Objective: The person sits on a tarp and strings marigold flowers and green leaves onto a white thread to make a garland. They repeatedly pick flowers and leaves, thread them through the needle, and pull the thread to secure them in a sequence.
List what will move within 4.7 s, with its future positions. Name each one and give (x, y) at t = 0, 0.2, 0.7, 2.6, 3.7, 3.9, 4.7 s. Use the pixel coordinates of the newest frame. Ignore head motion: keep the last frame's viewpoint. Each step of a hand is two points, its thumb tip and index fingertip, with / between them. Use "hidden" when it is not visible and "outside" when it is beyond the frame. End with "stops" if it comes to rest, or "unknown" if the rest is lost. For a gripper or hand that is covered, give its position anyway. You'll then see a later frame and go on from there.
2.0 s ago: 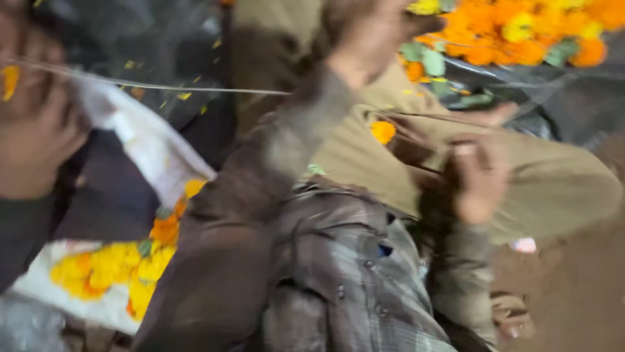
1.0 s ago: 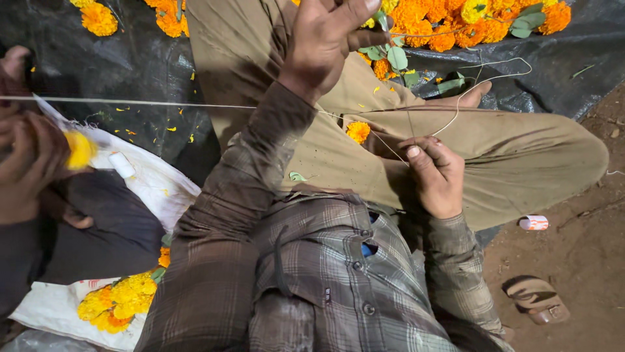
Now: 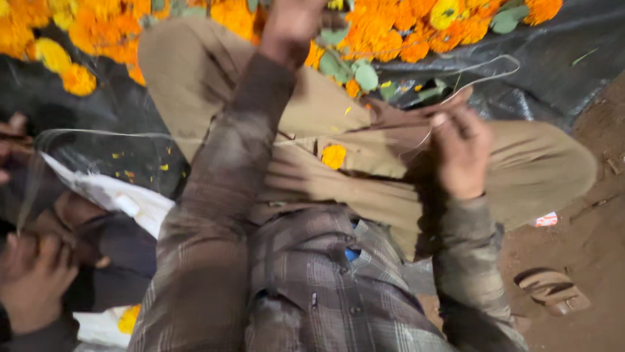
long metal needle: (376, 70) (381, 56) (384, 54) hidden (360, 12) (360, 12) (434, 44)
white thread: (298, 141) (319, 134) (313, 136) (303, 120) (296, 132) (295, 133) (390, 102)
large yellow marigold: (335, 3) outside outside hidden hidden hidden hidden
small green leaf bunch: (341, 14) outside outside hidden outside outside hidden
right hand: (434, 122)/(424, 121) (414, 121)/(413, 123) (414, 117)/(408, 115) (432, 90)/(422, 89) (398, 98)/(391, 95) (395, 98)/(390, 97) (420, 72)/(407, 77)

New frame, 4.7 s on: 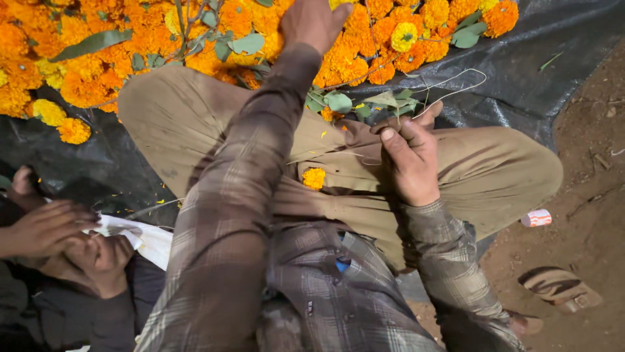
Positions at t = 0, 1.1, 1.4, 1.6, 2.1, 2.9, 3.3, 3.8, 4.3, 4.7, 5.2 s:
long metal needle: (396, 108) (333, 98) (375, 64) (371, 70) (362, 86) (317, 102) (326, 91) (373, 50) (390, 47) (320, 84) (319, 98)
white thread: (363, 159) (334, 185) (248, 190) (344, 157) (332, 185) (326, 198) (324, 191) (338, 167) (344, 170) (281, 202) (288, 213)
large yellow marigold: hidden (293, 44) (377, 110) (394, 109) (369, 123) (343, 156) (339, 135) (373, 110) (383, 111) (354, 152) (354, 168)
small yellow marigold: hidden hidden hidden hidden (318, 38) (277, 57) (317, 81) (373, 84) (385, 87) (344, 132) (344, 149)
full yellow marigold: hidden hidden hidden hidden hidden hidden hidden hidden hidden (280, 34) (271, 46)
small green leaf bunch: hidden (304, 72) (382, 137) (393, 138) (376, 149) (353, 178) (346, 158) (375, 132) (385, 133) (364, 171) (364, 188)
left hand: outside (290, 68)/(291, 52) (365, 109)/(367, 94) (374, 28)/(377, 32) (310, 45)/(308, 33) (268, 79)/(267, 45) (312, 96)/(314, 72) (361, 91)/(368, 62) outside (257, 22)/(271, 9) (243, 35)/(259, 23)
right hand: (387, 134)/(377, 136) (357, 163)/(351, 164) (368, 146)/(362, 146) (380, 142)/(374, 144) (366, 157)/(362, 161) (342, 185)/(337, 183) (343, 166)/(338, 161) (366, 137)/(359, 135) (375, 141)/(367, 142) (359, 177)/(354, 175) (359, 194)/(354, 187)

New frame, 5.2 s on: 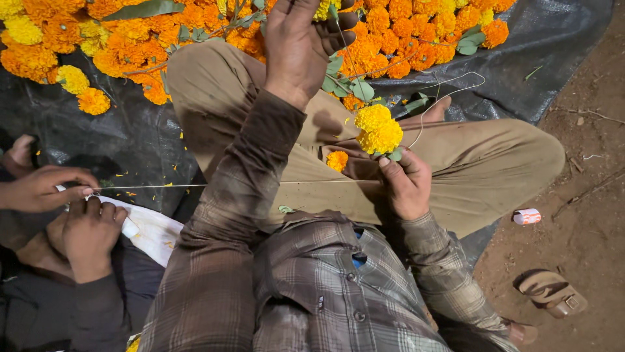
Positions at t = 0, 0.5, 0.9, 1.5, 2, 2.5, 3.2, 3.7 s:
long metal needle: (354, 68) (362, 74) (377, 37) (418, 29) (364, 53) (361, 50) (360, 53) (358, 59)
white thread: (312, 182) (318, 182) (359, 170) (372, 150) (303, 167) (308, 177) stops
large yellow marigold: (381, 137) (384, 136) (383, 119) (390, 118) (389, 127) (388, 131) stops
small yellow marigold: (373, 118) (377, 115) (384, 99) (394, 97) (383, 108) (382, 112) stops
full yellow marigold: (327, 7) (336, 10) (383, 71) (398, 72) (377, 84) (372, 91) stops
small green leaf bunch: (390, 155) (394, 154) (389, 139) (399, 134) (397, 144) (397, 149) stops
left hand: outside (330, 0)/outside (394, 74)/(388, 45) outside outside outside outside (338, 7)/outside
right hand: (385, 161)/(379, 156) (385, 159)/(379, 157) (388, 142)/(383, 142) (400, 128)/(394, 127) (392, 150)/(388, 147) (391, 155)/(384, 152) stops

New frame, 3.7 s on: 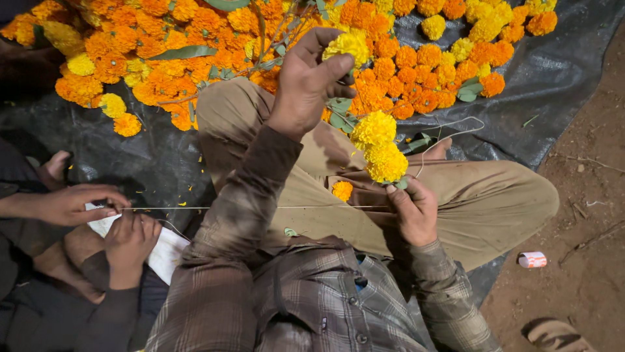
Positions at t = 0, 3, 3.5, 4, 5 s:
long metal needle: (363, 100) hidden hidden hidden (375, 139)
white thread: (312, 206) (361, 182) (368, 151) (378, 184) (336, 240)
large yellow marigold: (388, 167) (136, 216) (136, 216) (136, 216) hidden
small yellow marigold: (381, 151) (143, 202) (143, 202) (143, 202) hidden
full yellow marigold: (373, 131) (151, 191) (151, 191) (151, 191) hidden
yellow marigold: (347, 49) (159, 180) (159, 180) (159, 180) hidden
small green leaf bunch: (396, 184) (124, 224) hidden hidden hidden
right hand: (388, 189)/(384, 190) (475, 128)/(462, 130) (455, 130)/(439, 130) (427, 138)/(417, 129) (386, 181)/(378, 171)

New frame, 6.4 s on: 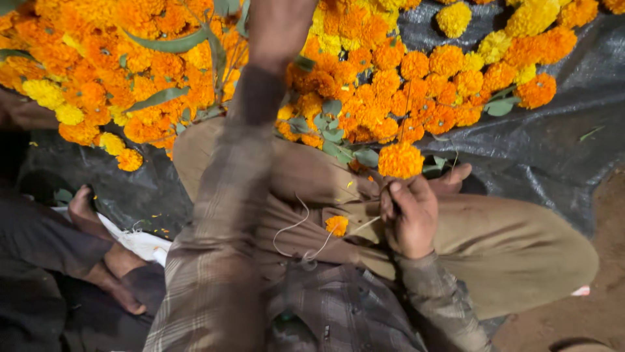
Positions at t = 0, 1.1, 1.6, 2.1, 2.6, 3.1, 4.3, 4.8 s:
white thread: (322, 246) (304, 220) (302, 201) (233, 210) (183, 239) (305, 221) (297, 200) (268, 237)
orange marigold: (401, 160) (373, 74) (447, 103) (425, 116) (428, 132) (402, 176) (360, 141) (325, 150)
folded green leaves: hidden (354, 117) (358, 174) (379, 143) (360, 147) (335, 140) (329, 176) (203, 127)
leafy twig: hidden (275, 112) (224, 127) stops
right hand: (400, 187)/(395, 189) (360, 123)/(363, 109) (406, 137)/(408, 127) (396, 148)/(401, 137) (409, 160)/(411, 152) (399, 199)/(392, 206) (358, 167)/(349, 161) (324, 179)/(315, 167)

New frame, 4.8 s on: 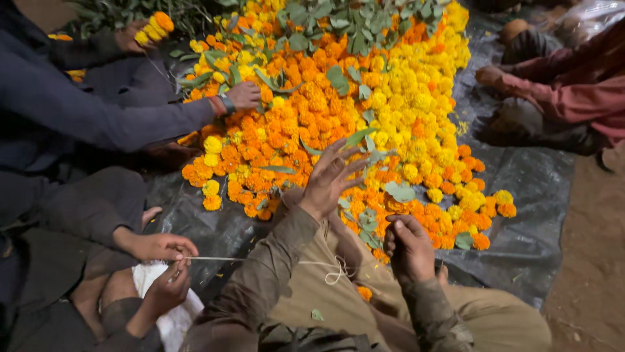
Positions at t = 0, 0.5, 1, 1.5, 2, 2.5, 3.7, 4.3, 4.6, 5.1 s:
long metal needle: hidden (380, 181) (377, 177) (372, 185) (373, 180) (374, 174) hidden hidden hidden (424, 141)
white thread: (330, 266) (331, 263) (333, 261) (333, 261) (337, 267) (335, 261) (349, 260) (341, 268) (345, 257) (351, 239)
orange marigold: (398, 203) (384, 179) (380, 175) (376, 178) (377, 175) (376, 163) (406, 182) (415, 176) (415, 180) (411, 178)
folded green leaves: (377, 157) (380, 161) (378, 157) (376, 158) (381, 154) (384, 149) (400, 162) (414, 157) (411, 160) (408, 158)
left hand: (340, 164)/(349, 143) (364, 151)/(375, 136) (380, 162)/(379, 156) (376, 164)/(376, 158) (372, 159)/(383, 149) (380, 148)/(378, 142) (417, 166)/(416, 160) (425, 164)/(429, 151) (422, 170)/(422, 159) (420, 165)/(421, 158)
right hand: (393, 220)/(386, 216) (382, 194)/(377, 193) (376, 195)/(371, 194) (371, 204)/(366, 204) (371, 209)/(369, 213) (378, 190)/(371, 192) (438, 184)/(429, 175) (444, 134)/(440, 130) unknown

